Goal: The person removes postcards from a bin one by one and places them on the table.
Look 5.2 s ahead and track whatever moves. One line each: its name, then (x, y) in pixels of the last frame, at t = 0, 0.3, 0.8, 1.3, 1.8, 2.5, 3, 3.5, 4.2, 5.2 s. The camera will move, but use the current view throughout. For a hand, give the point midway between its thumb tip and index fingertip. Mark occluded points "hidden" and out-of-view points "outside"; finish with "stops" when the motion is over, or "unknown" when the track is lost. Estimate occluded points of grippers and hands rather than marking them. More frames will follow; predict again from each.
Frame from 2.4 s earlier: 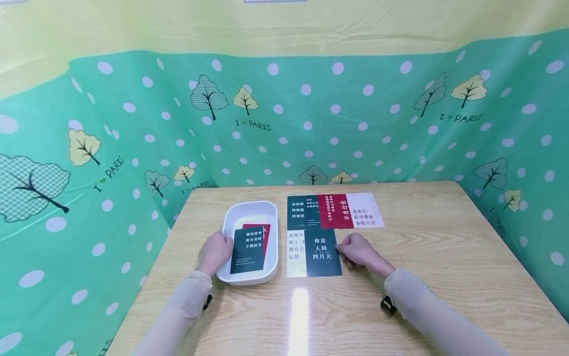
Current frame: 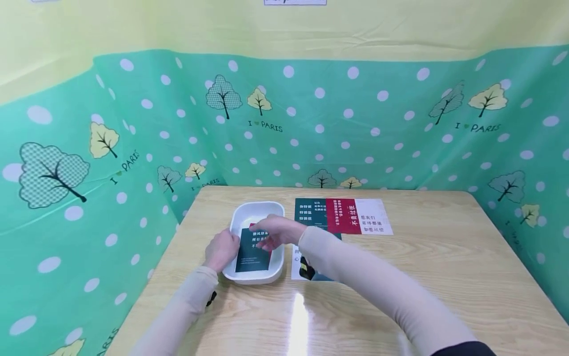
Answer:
dark green postcard with white text: (253, 250) (255, 250) (250, 252) (248, 247) (247, 245) (256, 243) (258, 240) (262, 236) (272, 231) (300, 227)
right hand: (250, 231) (251, 232) (247, 233) (254, 238) (254, 240) (261, 234) (265, 231) (271, 228) (283, 224) (313, 222)

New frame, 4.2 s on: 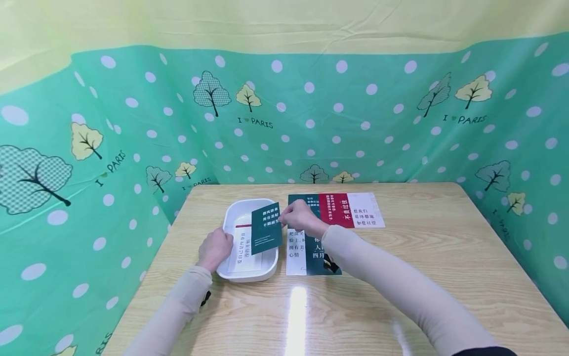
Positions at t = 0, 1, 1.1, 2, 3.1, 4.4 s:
dark green postcard with white text: (266, 228) (293, 224) (297, 226) (322, 233) (335, 243) (341, 252)
right hand: (276, 221) (306, 218) (309, 219) (336, 229) (349, 239) (354, 250)

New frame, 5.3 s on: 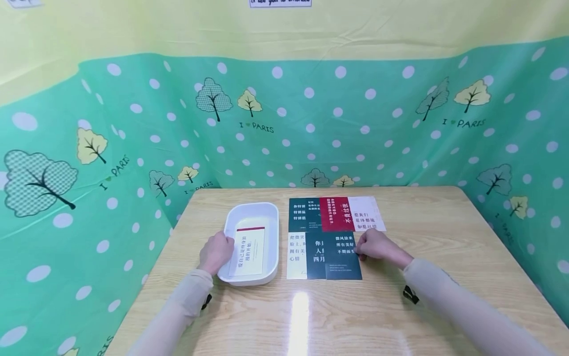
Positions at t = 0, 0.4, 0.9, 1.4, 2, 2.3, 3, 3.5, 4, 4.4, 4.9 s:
right hand: (356, 255) (355, 255) (355, 255) (355, 253) (355, 251) (356, 251) (350, 235) (322, 211) (270, 204) (253, 229) (248, 237)

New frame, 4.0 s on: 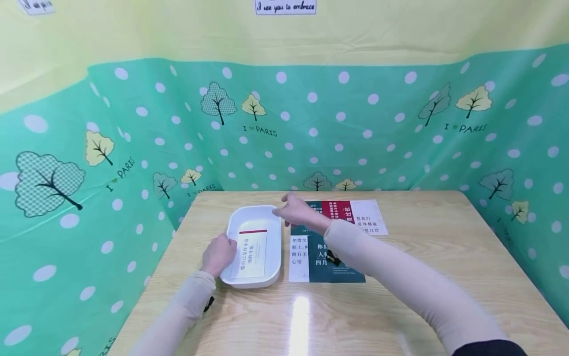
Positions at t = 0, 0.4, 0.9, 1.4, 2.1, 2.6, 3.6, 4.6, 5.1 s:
cream white postcard with dark text: (252, 255) (252, 255) (249, 255) (247, 255) (244, 256) (246, 253) (253, 254) (257, 243) (265, 243)
red postcard with white text: (252, 231) (252, 231) (252, 231) (247, 230) (250, 240) (253, 255) stops
right hand: (274, 206) (256, 231) (251, 239) (252, 238) (254, 244) (255, 250) (258, 248) (267, 240) (278, 238)

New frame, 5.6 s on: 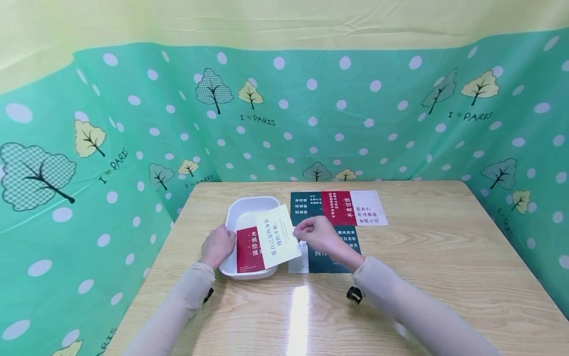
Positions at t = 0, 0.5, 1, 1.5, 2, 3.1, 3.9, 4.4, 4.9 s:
cream white postcard with dark text: (278, 236) (297, 238) (314, 236) (333, 236) (352, 241) (363, 248) stops
right hand: (291, 235) (310, 237) (330, 237) (348, 239) (368, 244) (379, 252) stops

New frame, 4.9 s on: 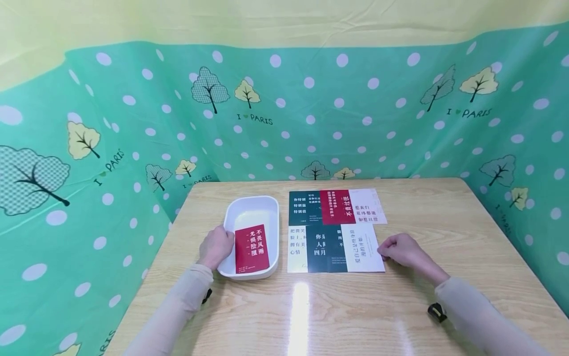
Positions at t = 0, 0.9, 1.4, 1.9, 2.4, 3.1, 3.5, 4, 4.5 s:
right hand: (379, 254) (379, 255) (379, 254) (379, 253) (380, 252) (373, 214) (349, 190) (295, 191) (249, 206)

